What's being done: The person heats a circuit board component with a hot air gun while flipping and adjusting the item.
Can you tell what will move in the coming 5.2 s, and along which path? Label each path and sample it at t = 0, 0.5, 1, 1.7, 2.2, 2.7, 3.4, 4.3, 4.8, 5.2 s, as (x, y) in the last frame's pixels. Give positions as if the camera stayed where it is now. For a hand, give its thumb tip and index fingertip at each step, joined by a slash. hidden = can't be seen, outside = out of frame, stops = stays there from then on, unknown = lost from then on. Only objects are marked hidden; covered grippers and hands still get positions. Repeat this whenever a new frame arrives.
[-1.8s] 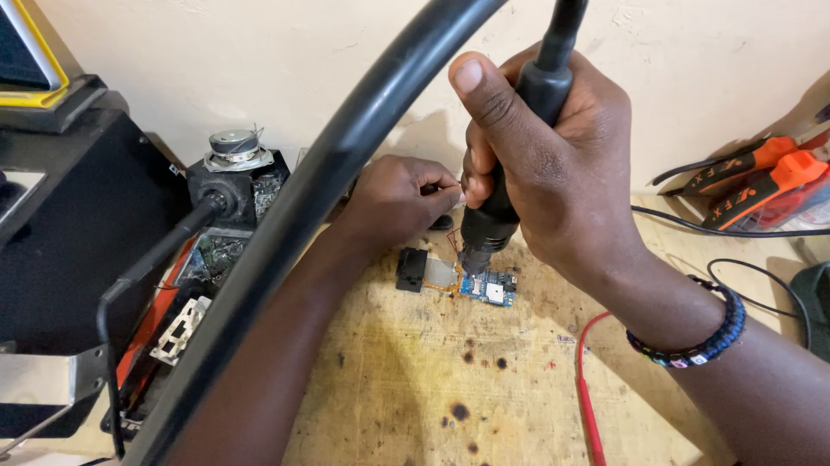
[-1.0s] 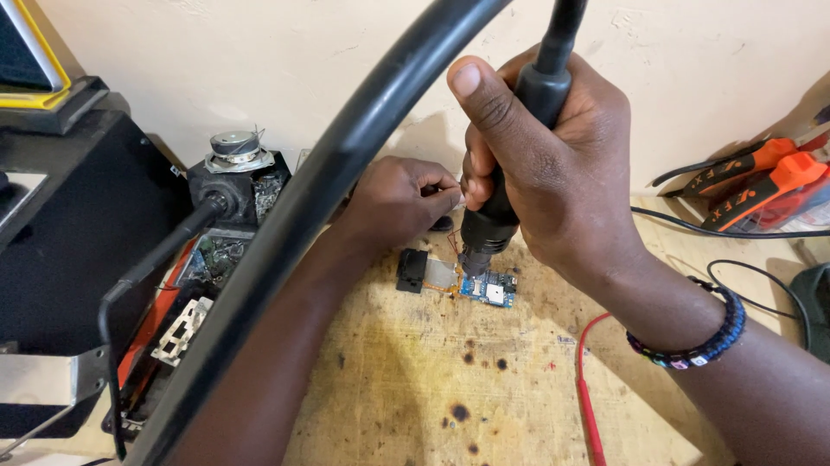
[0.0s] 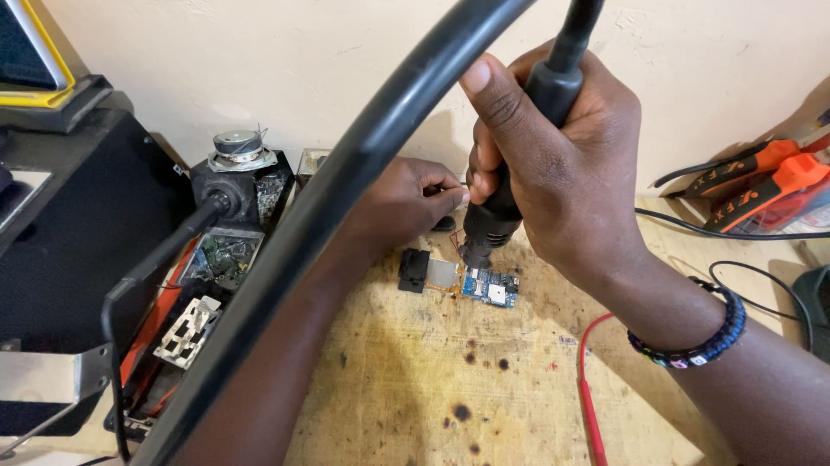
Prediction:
right hand: (469, 64)/(504, 109) (470, 66)/(505, 108) (462, 70)/(500, 113) (463, 71)/(503, 112) (459, 74)/(496, 123) (458, 75)/(496, 118) (463, 71)/(504, 114) (465, 80)/(497, 114) (467, 77)/(498, 117) (457, 79)/(498, 123)

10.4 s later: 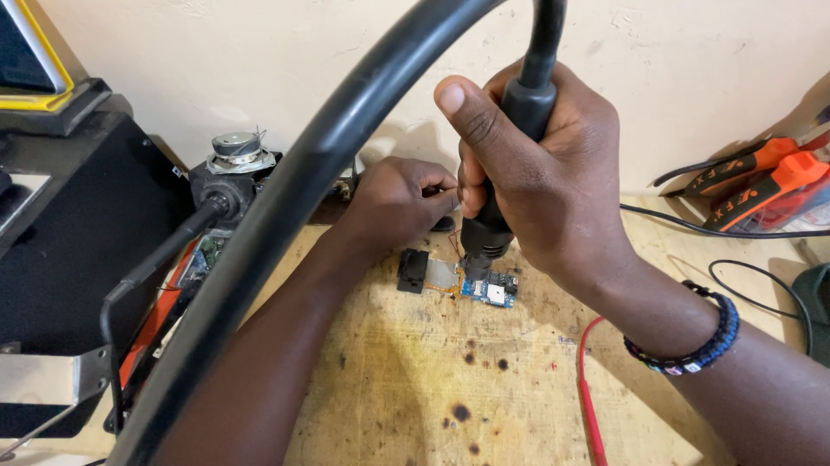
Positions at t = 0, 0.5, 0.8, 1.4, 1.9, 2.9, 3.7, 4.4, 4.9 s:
left hand: (457, 193)/(452, 216) (458, 195)/(454, 216) (456, 195)/(450, 216) (461, 194)/(457, 213) (459, 193)/(448, 217) (461, 193)/(462, 217) (456, 194)/(446, 218) (457, 195)/(422, 211) (463, 195)/(456, 212)

